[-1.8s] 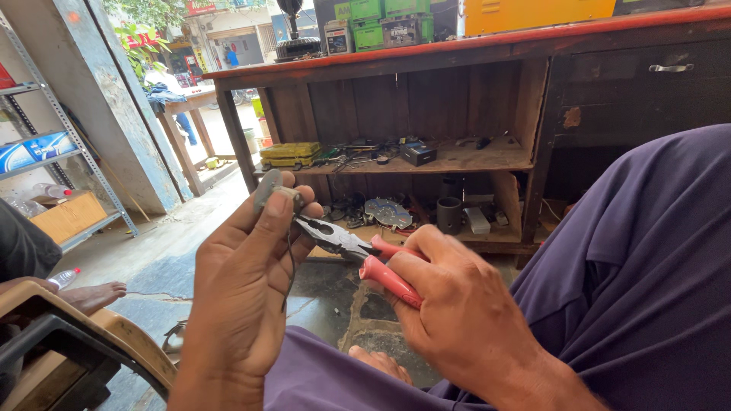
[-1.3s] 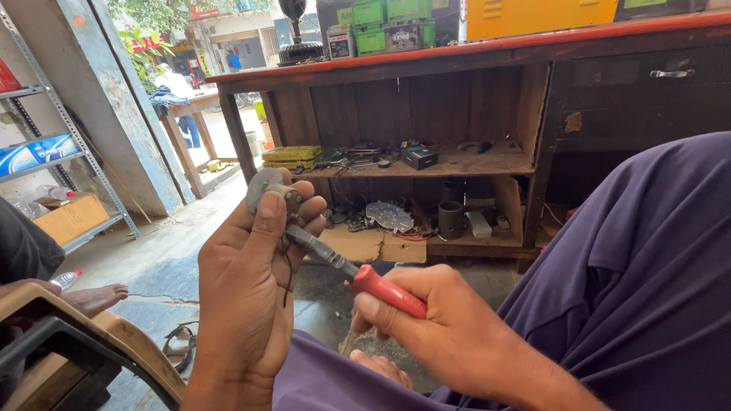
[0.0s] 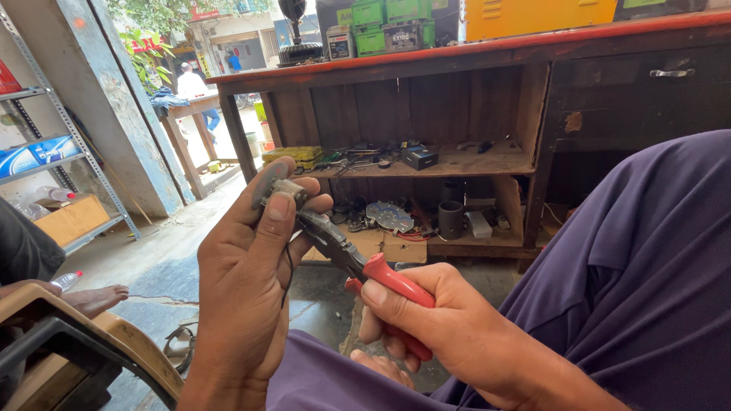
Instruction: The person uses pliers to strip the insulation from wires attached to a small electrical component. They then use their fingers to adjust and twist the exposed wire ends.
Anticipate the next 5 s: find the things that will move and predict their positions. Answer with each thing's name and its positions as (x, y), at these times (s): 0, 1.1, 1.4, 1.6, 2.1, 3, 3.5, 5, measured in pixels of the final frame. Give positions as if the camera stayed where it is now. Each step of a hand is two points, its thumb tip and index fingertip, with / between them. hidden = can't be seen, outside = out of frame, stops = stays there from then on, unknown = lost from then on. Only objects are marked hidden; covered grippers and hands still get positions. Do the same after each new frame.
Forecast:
red-handled pliers: (367, 274) (374, 261) (376, 256) (375, 257) (363, 276) (374, 263) stops
left hand: (280, 199)/(288, 168) (283, 197)/(295, 179) (287, 198)/(298, 179) (287, 200)/(294, 177) (280, 198)/(294, 173) (282, 201)/(299, 186) stops
right hand: (365, 288)/(370, 338) (370, 286)/(375, 277) (384, 287)/(394, 253) (373, 283)/(376, 261) (365, 293)/(362, 331) (365, 290)/(366, 274) (371, 300)/(377, 303) (368, 300)/(369, 293)

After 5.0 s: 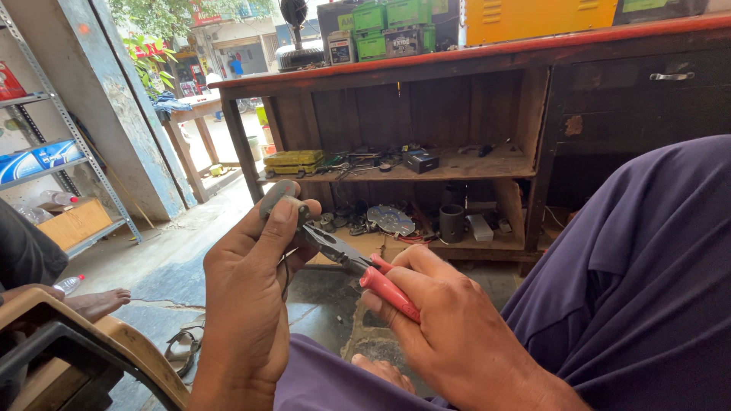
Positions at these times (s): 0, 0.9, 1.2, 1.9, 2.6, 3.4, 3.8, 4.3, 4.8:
red-handled pliers: (372, 273) (365, 284) (366, 285) (367, 277) (372, 272) (363, 287) (370, 278) (374, 271) (362, 287)
right hand: (370, 304)/(371, 297) (372, 291)/(361, 337) (372, 293)/(362, 341) (355, 303)/(359, 337) (368, 304)/(372, 293) (369, 299)/(362, 344) (370, 312)/(392, 333) (368, 304)/(376, 288) (376, 287)/(360, 339)

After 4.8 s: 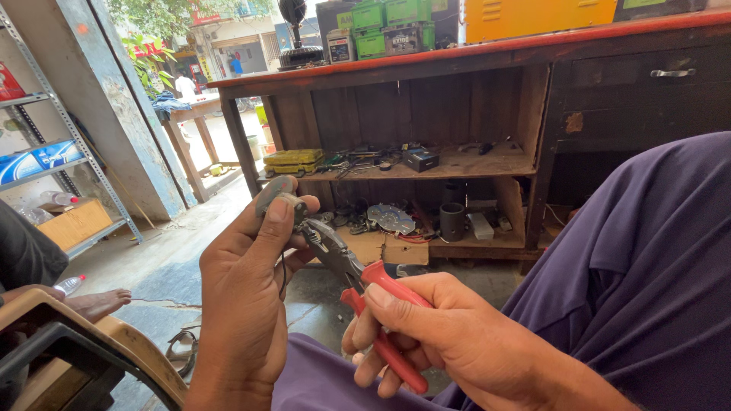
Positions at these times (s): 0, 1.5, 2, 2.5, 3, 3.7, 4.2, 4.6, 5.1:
red-handled pliers: (361, 285) (363, 286) (369, 277) (361, 290) (367, 277) (377, 266) (380, 262) (375, 266) (367, 275)
right hand: (375, 286)/(359, 338) (362, 314)/(386, 343) (368, 302)/(381, 302) (361, 308)/(361, 347) (361, 309)/(369, 300) (368, 290)/(390, 283) (371, 285)/(387, 271) (363, 289)/(363, 313) (371, 290)/(360, 323)

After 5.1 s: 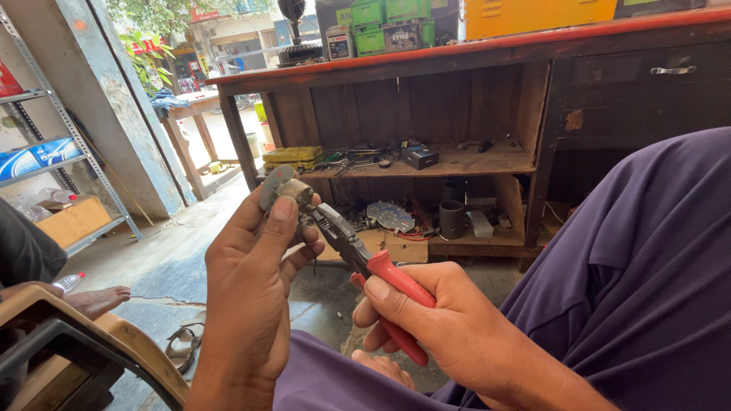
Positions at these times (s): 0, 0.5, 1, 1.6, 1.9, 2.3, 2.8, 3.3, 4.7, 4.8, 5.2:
red-handled pliers: (369, 271) (373, 268) (369, 269) (376, 264) (376, 255) (394, 249) (386, 276) (401, 284) stops
small electrical component with grey disc and wire: (289, 191) (291, 190) (294, 190) (292, 195) (284, 193) (365, 201) (375, 209) (398, 207) stops
left hand: (287, 199)/(301, 184) (288, 202)/(296, 177) (293, 203)/(300, 176) (287, 197)/(308, 190) (267, 194)/(298, 189) (338, 203)/(374, 195) (356, 208)/(390, 209) (381, 213)/(416, 210) (377, 213)/(409, 210) (378, 212)/(410, 208) (388, 215)/(413, 204)
right hand: (372, 286)/(362, 319) (373, 283)/(377, 328) (374, 281)/(363, 323) (367, 292)/(379, 298) (371, 287)/(381, 292) (381, 277)/(396, 260) (422, 231)/(420, 235) (420, 231)/(415, 237) (416, 237)/(417, 222) (418, 230)/(416, 224) (418, 230)/(418, 223)

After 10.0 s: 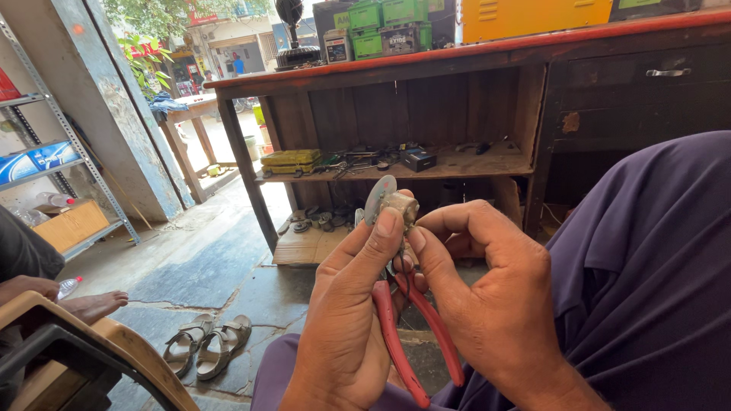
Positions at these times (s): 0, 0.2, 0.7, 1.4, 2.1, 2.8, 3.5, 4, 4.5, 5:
left hand: (385, 211)/(410, 200) (385, 212)/(412, 200) (385, 216)/(412, 206) (378, 215)/(407, 212) stops

